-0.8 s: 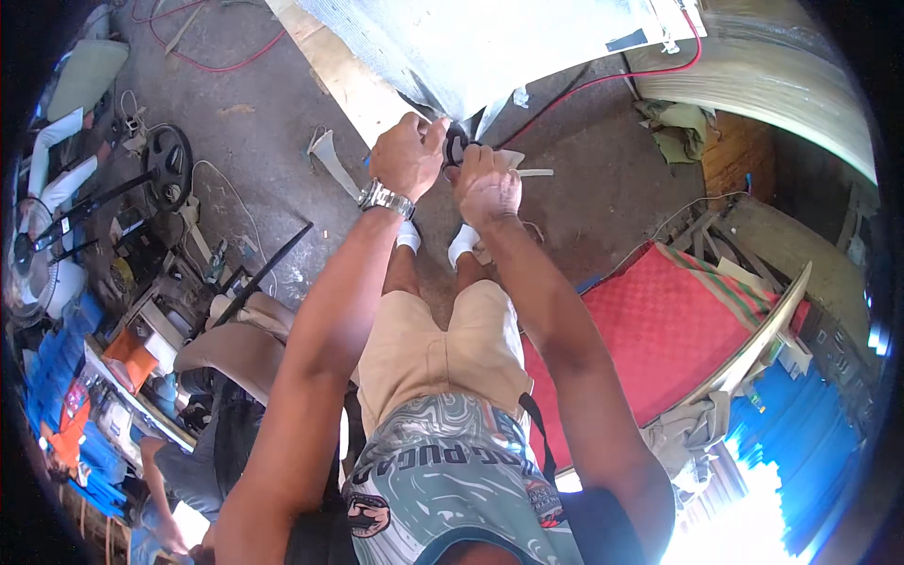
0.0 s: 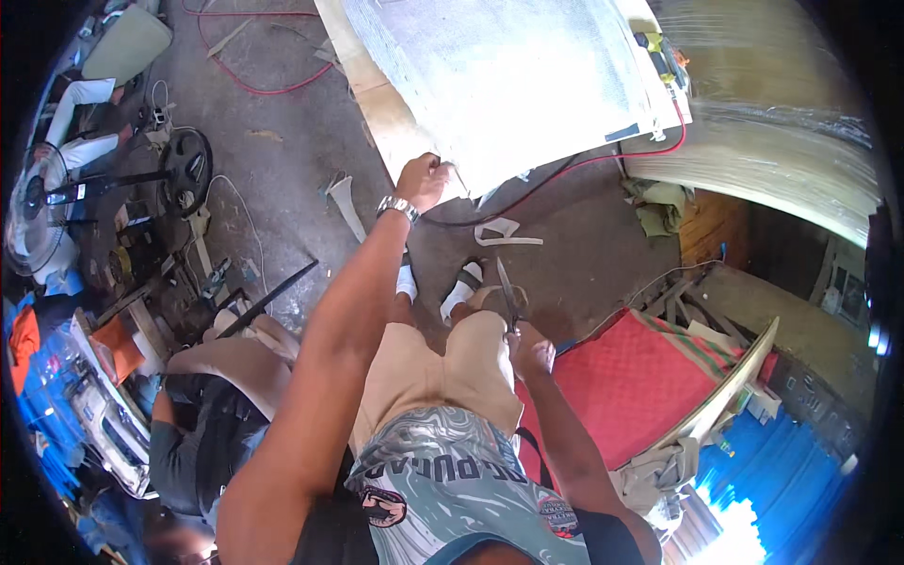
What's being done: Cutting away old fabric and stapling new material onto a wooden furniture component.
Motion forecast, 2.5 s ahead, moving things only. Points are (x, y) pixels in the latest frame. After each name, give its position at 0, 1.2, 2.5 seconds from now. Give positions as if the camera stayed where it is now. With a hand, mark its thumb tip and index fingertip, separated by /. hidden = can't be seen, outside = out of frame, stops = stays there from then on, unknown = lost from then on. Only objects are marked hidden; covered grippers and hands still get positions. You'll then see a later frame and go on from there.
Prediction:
large black-handled scissors: (508, 301) (455, 177) (441, 144)
thin gray fabric edge strip: (455, 175) (448, 150) (424, 147)
left hand: (448, 170)/(441, 177) (443, 182)/(436, 187) (420, 199)/(412, 203)
right hand: (505, 330)/(517, 324) (453, 214)/(470, 207) (436, 177)/(459, 170)

